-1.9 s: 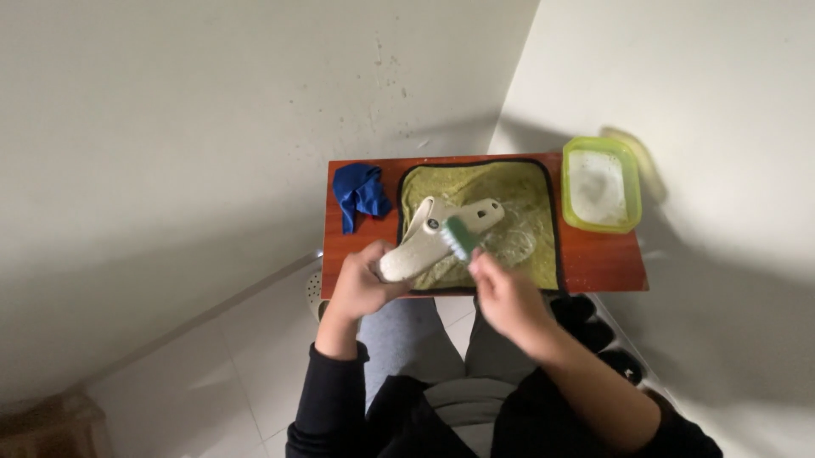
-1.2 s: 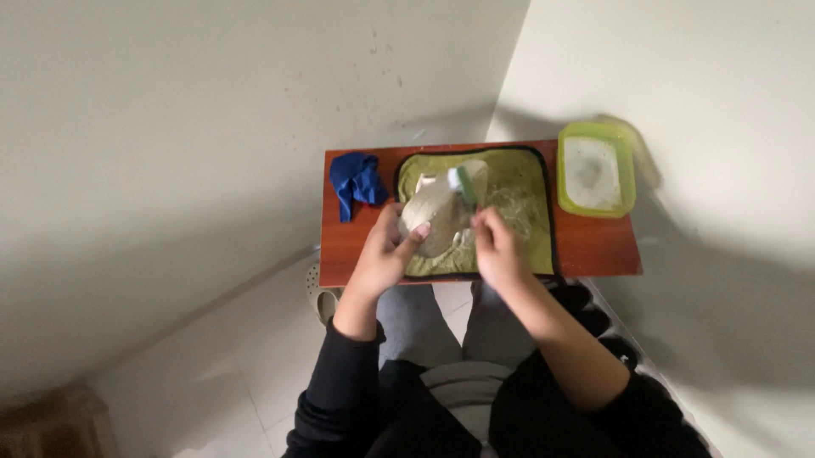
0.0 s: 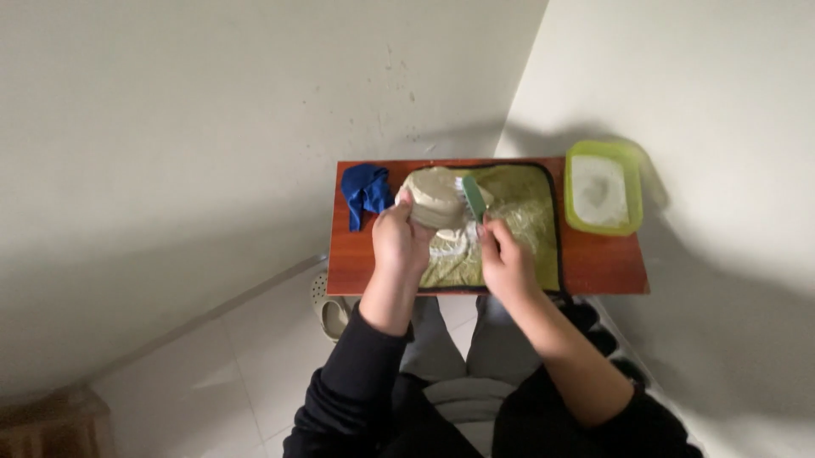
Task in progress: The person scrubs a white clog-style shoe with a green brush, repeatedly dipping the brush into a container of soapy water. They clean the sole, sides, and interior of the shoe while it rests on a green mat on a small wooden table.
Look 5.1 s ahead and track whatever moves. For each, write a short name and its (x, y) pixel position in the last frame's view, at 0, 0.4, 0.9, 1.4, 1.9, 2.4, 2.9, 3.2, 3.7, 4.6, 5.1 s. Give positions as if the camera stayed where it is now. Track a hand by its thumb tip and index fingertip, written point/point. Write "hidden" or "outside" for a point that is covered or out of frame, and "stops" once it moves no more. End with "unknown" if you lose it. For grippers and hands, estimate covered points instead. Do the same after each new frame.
white clog shoe: (433, 198) (435, 206) (439, 216) (426, 227) (422, 234) (418, 234) (415, 225) (412, 227) (418, 221) (423, 223) (423, 227)
green scrubbing brush: (474, 200) (460, 214) (476, 203) (446, 227) (453, 217) (485, 188) (444, 211) (439, 221) (441, 206) (433, 227) (479, 213)
left hand: (401, 196)/(408, 199) (417, 215)/(425, 209) (397, 233)/(403, 223) (373, 252)/(377, 238) (363, 236)/(374, 241) (353, 244)/(367, 249) (349, 244)/(365, 248) (345, 248)/(358, 251) (351, 248)/(364, 250) (368, 241)/(382, 244) (372, 237)/(379, 248)
right hand: (485, 235)/(480, 239) (473, 244)/(472, 250) (483, 233)/(479, 234) (458, 252)/(457, 252) (455, 248)/(450, 242) (492, 216)/(487, 215) (455, 241)/(450, 240) (453, 250)/(448, 250) (449, 237)/(445, 236) (445, 263)/(439, 257) (489, 240)/(485, 241)

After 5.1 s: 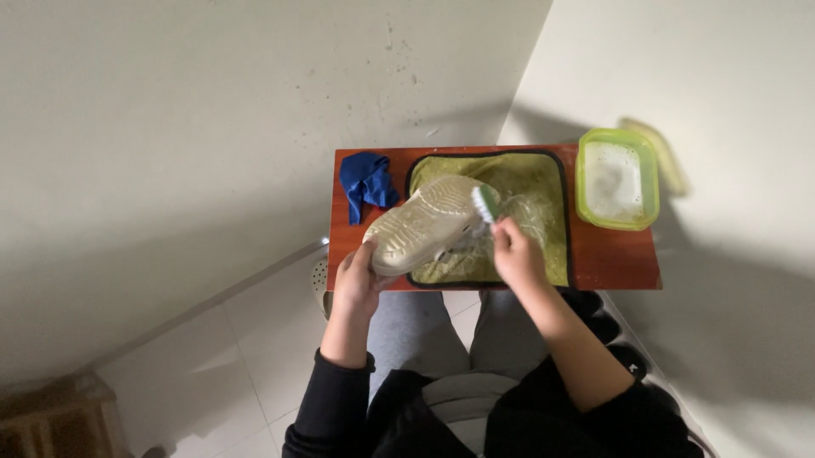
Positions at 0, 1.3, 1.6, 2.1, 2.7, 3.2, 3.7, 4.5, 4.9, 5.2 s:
white clog shoe: (428, 223) (440, 222) (447, 226) (454, 228) (452, 230) (445, 232) (443, 235) (451, 230) stops
green scrubbing brush: (486, 206) (517, 201) (511, 198) (513, 207) (516, 204) (506, 202) (474, 213) (504, 197) (485, 221) (483, 226)
left hand: (373, 235)/(381, 244) (415, 233)/(384, 218) (423, 252)/(390, 234) (425, 263)/(390, 239) (435, 275)/(401, 249) (430, 271)/(395, 247) (423, 266)/(384, 245) (437, 269)/(404, 241) (441, 268)/(410, 242) (439, 269)/(415, 242)
right hand: (496, 235)/(492, 236) (522, 223)/(522, 225) (518, 220)/(513, 222) (515, 230)/(511, 230) (520, 232)/(515, 233) (515, 231)/(511, 230) (482, 243)/(481, 245) (512, 225)/(509, 226) (494, 252)/(492, 257) (493, 259)/(490, 257)

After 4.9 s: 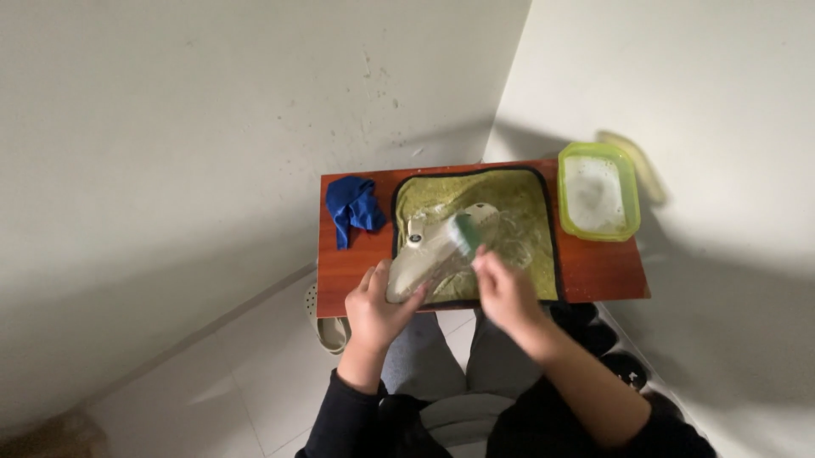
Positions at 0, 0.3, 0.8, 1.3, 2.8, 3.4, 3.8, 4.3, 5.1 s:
white clog shoe: (436, 251) (435, 251) (451, 253) (442, 248) (441, 235) (433, 242) (417, 241) (423, 235) (427, 236)
green scrubbing brush: (466, 237) (465, 241) (495, 239) (475, 244) (485, 223) (488, 226) (465, 232) (491, 211) (491, 201)
left hand: (425, 286)/(393, 262) (422, 287)/(397, 262) (427, 315)/(419, 290) (418, 300)/(401, 283) (439, 284)/(412, 260) (419, 296)/(399, 269) (398, 295)/(380, 270) (400, 293)/(383, 266) (402, 286)/(387, 260)
right hand: (477, 267)/(475, 272) (476, 274)/(473, 272) (500, 270)/(497, 268) (483, 279)/(479, 278) (485, 261)/(480, 257) (492, 262)/(491, 261) (474, 263)/(473, 265) (500, 226)/(499, 229) (497, 223)/(499, 229)

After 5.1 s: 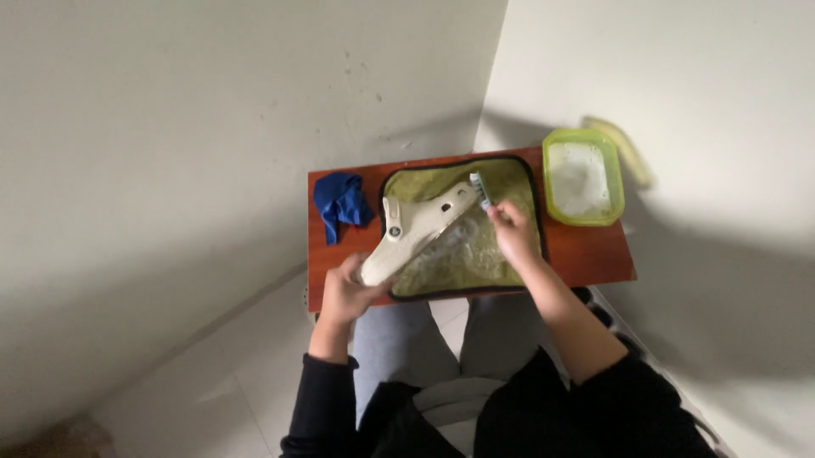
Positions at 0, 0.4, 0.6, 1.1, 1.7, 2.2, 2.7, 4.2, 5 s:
white clog shoe: (418, 229) (418, 226) (431, 212) (430, 217) (429, 207) stops
green scrubbing brush: (481, 192) (466, 200) (421, 234) (410, 253) (430, 235) (450, 206) (425, 229) (419, 237) (412, 261)
left hand: (394, 280)/(378, 255) (416, 268)/(390, 240) (423, 260)/(396, 233) (425, 263)/(408, 227) (420, 258)/(399, 227) (419, 257)/(402, 221) (413, 254)/(394, 218) (379, 236)/(381, 216) (365, 230)/(369, 218)
right hand: (488, 213)/(490, 219) (476, 232)/(474, 230) (439, 264)/(437, 261) (431, 285)/(426, 286) (442, 269)/(441, 270) (465, 234)/(466, 234) (441, 260)/(440, 261) (435, 266)/(435, 269) (434, 287)/(429, 278)

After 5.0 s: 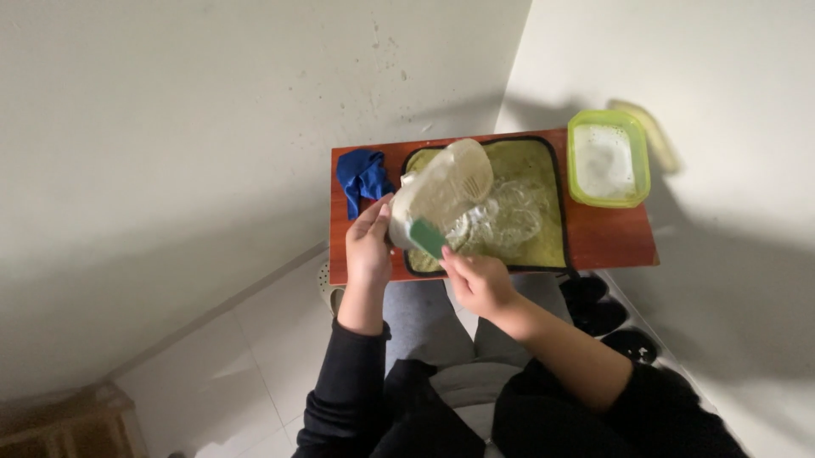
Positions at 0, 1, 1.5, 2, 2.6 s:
white clog shoe: (442, 188) (455, 208) (446, 210) (458, 209) (443, 202)
green scrubbing brush: (428, 239) (466, 225) (507, 188) (483, 208) (596, 161)
left hand: (383, 206)/(387, 196) (436, 271)/(428, 242) (414, 267)/(412, 240) (472, 239)/(451, 195) (476, 215)/(451, 202)
right hand: (449, 265)/(445, 256) (482, 250)/(478, 249) (509, 213)/(510, 211) (496, 225)/(502, 225) (589, 193)/(598, 181)

